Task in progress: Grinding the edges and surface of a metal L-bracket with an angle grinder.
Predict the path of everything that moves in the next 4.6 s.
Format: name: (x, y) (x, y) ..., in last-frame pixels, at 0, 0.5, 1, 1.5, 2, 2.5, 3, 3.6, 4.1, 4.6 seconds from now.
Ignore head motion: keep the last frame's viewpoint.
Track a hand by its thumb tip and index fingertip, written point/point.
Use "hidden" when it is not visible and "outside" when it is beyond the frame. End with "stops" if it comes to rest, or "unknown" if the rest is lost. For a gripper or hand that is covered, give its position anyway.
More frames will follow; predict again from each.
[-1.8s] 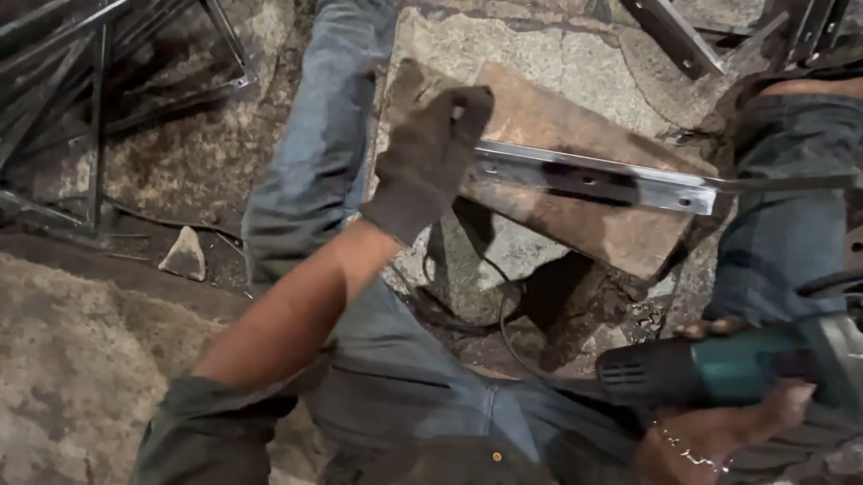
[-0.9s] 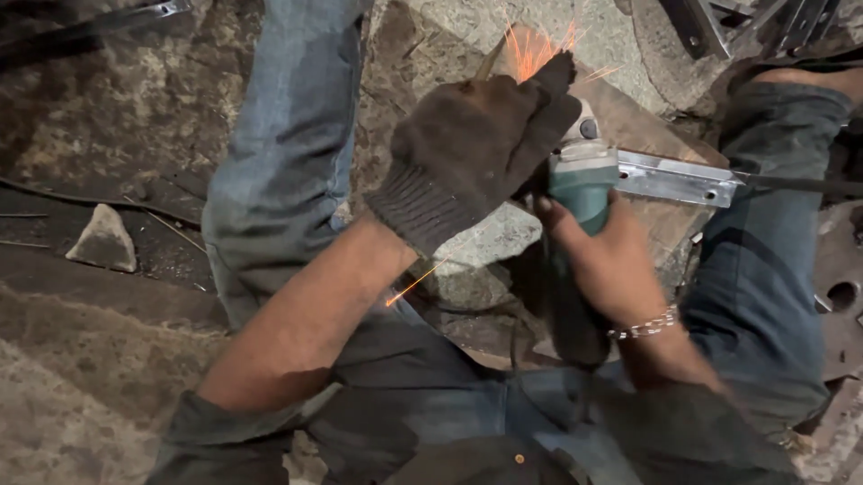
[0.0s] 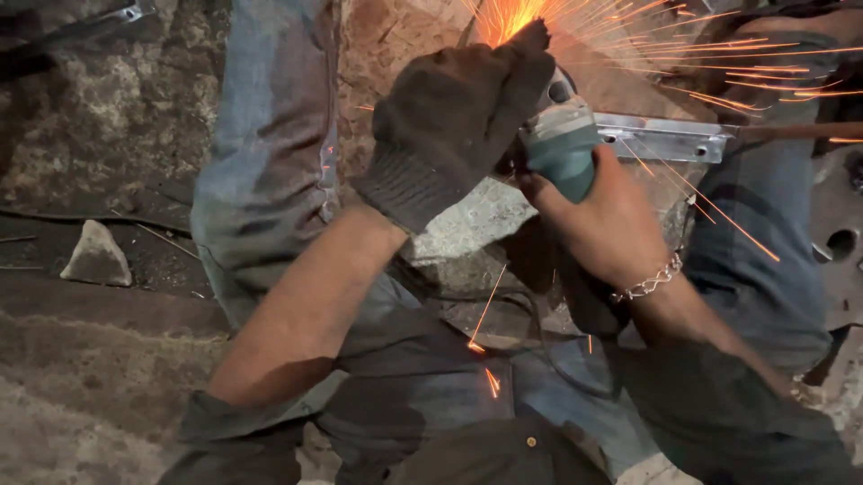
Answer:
teal angle grinder: (564, 162) (570, 160) (689, 210) (671, 224) (670, 250) (562, 230) (685, 249) (649, 247) (537, 231) (601, 271)
steel bracket with holes: (604, 133) (620, 129) (626, 132) (646, 132) (645, 130) (645, 131) (642, 128) (622, 127) (606, 139) (610, 125)
left hand: (548, 68)/(524, 72) (549, 68)/(521, 70) (539, 72)/(512, 68) (551, 73)/(513, 74) (546, 92)/(516, 83) (560, 91)/(522, 80) (551, 88)/(519, 79) (546, 91)/(520, 77) (556, 100)/(511, 90) outside/(519, 20)
right hand: (527, 183)/(583, 150) (538, 181)/(594, 160) (667, 192)/(664, 198) (644, 214)/(651, 208) (657, 237)/(658, 232) (532, 242)/(574, 220) (667, 231)/(671, 228) (632, 234)/(648, 239) (506, 252)/(551, 225) (567, 287)/(594, 265)

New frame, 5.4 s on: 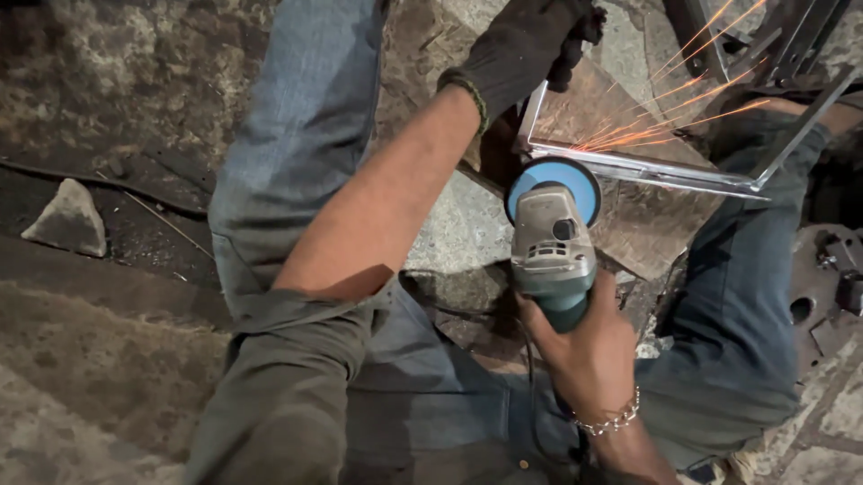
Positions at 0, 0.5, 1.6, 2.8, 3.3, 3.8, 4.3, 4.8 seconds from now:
teal angle grinder: (556, 276) (579, 280) (656, 310) (643, 328) (694, 334) (647, 338) (704, 347) (691, 333)
steel bracket with holes: (641, 170) (632, 171) (577, 162) (556, 165) (556, 170) (560, 155) (556, 107) (553, 98)
left hand: outside/(584, 35) outside/(571, 37) (481, 12)/outside outside/(458, 3) outside/(471, 7) outside/(471, 26) (415, 67)/(432, 71) (407, 68)/(415, 79)
right hand: (524, 303)/(581, 273) (541, 299)/(602, 284) (614, 324)/(648, 303) (681, 328)/(628, 313) (744, 321)/(668, 300) (656, 354)/(635, 314) (744, 383)/(676, 315) (738, 377)/(660, 312)

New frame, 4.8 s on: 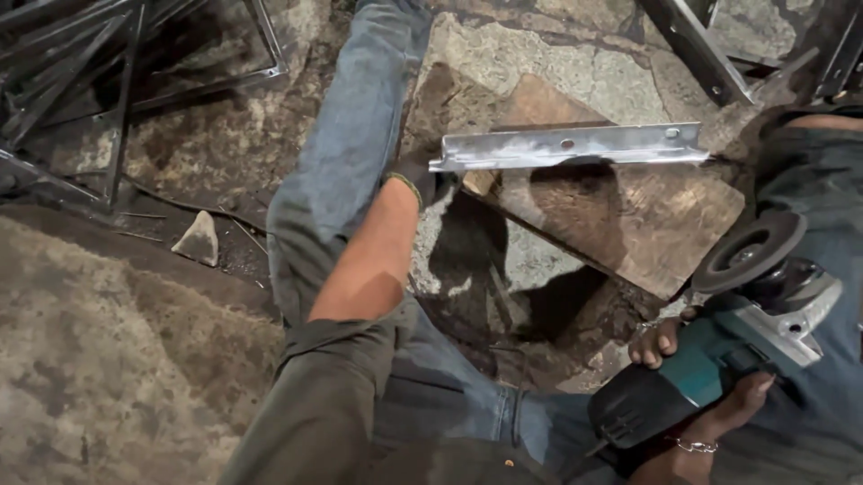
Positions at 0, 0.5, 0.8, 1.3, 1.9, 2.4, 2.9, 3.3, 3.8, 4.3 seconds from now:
teal angle grinder: (715, 344) (740, 363) (741, 362) (730, 360) (750, 371) (742, 365) (732, 364) (728, 366) (719, 361) (720, 357)
steel bracket with holes: (569, 145) (563, 183) (564, 185) (568, 184) (573, 189) (559, 182) (558, 178) (564, 187) (603, 192) (642, 100)
left hand: (443, 137)/(449, 145) (417, 57)/(445, 85) (406, 62)/(443, 98) (415, 57)/(442, 102) (417, 110)/(437, 93) (402, 173)/(421, 177) (405, 199)/(434, 199) (442, 197)/(441, 187) (448, 152)/(474, 204) (708, 9)/(686, 64)
right hand: (767, 385)/(684, 326) (784, 415)/(707, 347) (790, 411)/(709, 344) (777, 396)/(692, 335) (782, 413)/(701, 345) (783, 411)/(711, 347) (773, 410)/(703, 343) (773, 411)/(699, 346) (766, 397)/(693, 333) (759, 393)/(695, 328)

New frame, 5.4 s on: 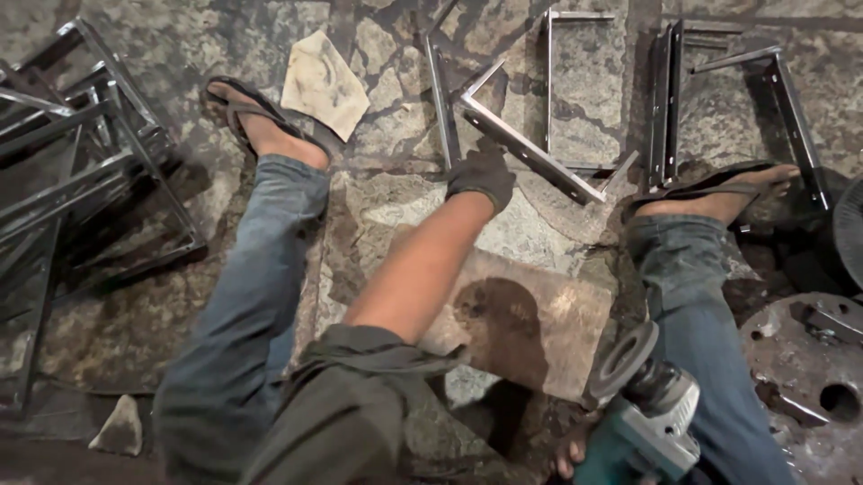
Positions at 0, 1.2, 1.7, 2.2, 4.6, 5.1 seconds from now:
teal angle grinder: (636, 424) (586, 446) (584, 445) (575, 483) hidden hidden
steel bracket with holes: (659, 105) hidden hidden hidden (615, 103) (585, 82)
left hand: (498, 160)/(482, 141) (210, 111)/(217, 80) unknown
right hand: outside/(589, 428) (619, 473)/(563, 413) outside/(556, 413) outside/(557, 442) unknown

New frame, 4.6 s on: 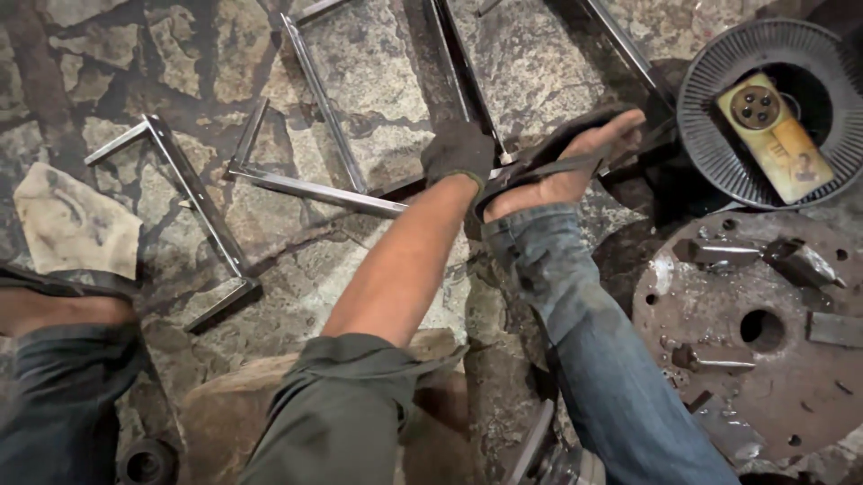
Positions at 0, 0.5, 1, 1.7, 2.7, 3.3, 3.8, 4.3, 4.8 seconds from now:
teal angle grinder: hidden hidden (575, 477) outside outside outside outside outside outside
steel bracket with holes: (448, 74) (401, 69) (283, 246) (254, 460) (181, 395) (131, 364) (80, 397) (8, 419) outside
left hand: (479, 137)/(469, 140) (398, 95)/(382, 91) (235, 274)/(270, 279) outside (154, 398)/(155, 379) (86, 353)/(129, 356) (53, 367)/(38, 370) (23, 389)/(54, 403) outside

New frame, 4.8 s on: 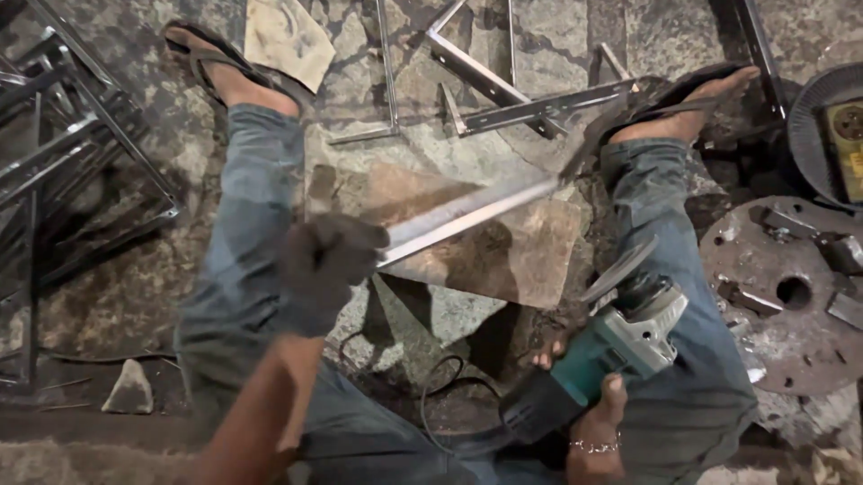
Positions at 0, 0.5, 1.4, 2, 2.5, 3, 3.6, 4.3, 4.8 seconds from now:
teal angle grinder: (600, 357) (605, 339) (598, 336) (607, 334) (601, 329) (598, 327) (601, 326) stops
steel bracket with holes: (465, 216) (448, 209) (449, 213) (457, 207) (458, 222) (455, 222) (444, 242) stops
wooden block: (472, 236) (472, 236) (472, 236) (472, 236) (472, 236) (472, 236) (475, 216) (474, 233) (456, 237)
left hand: (356, 232)/(363, 239) (370, 227)/(368, 220) (380, 285)/(398, 288) (444, 275)/(419, 212) (451, 266)/(444, 209) (457, 254)/(442, 212) (484, 244)/(470, 153) (420, 218)/(386, 228) (403, 344)/(395, 244)
right hand: (615, 378)/(580, 322) (620, 366)/(589, 317) (612, 360)/(584, 314) (617, 354)/(589, 307) (616, 350)/(585, 310) (611, 341)/(588, 304) (614, 345)/(590, 305) (620, 345)/(591, 311) (621, 347)/(592, 307)

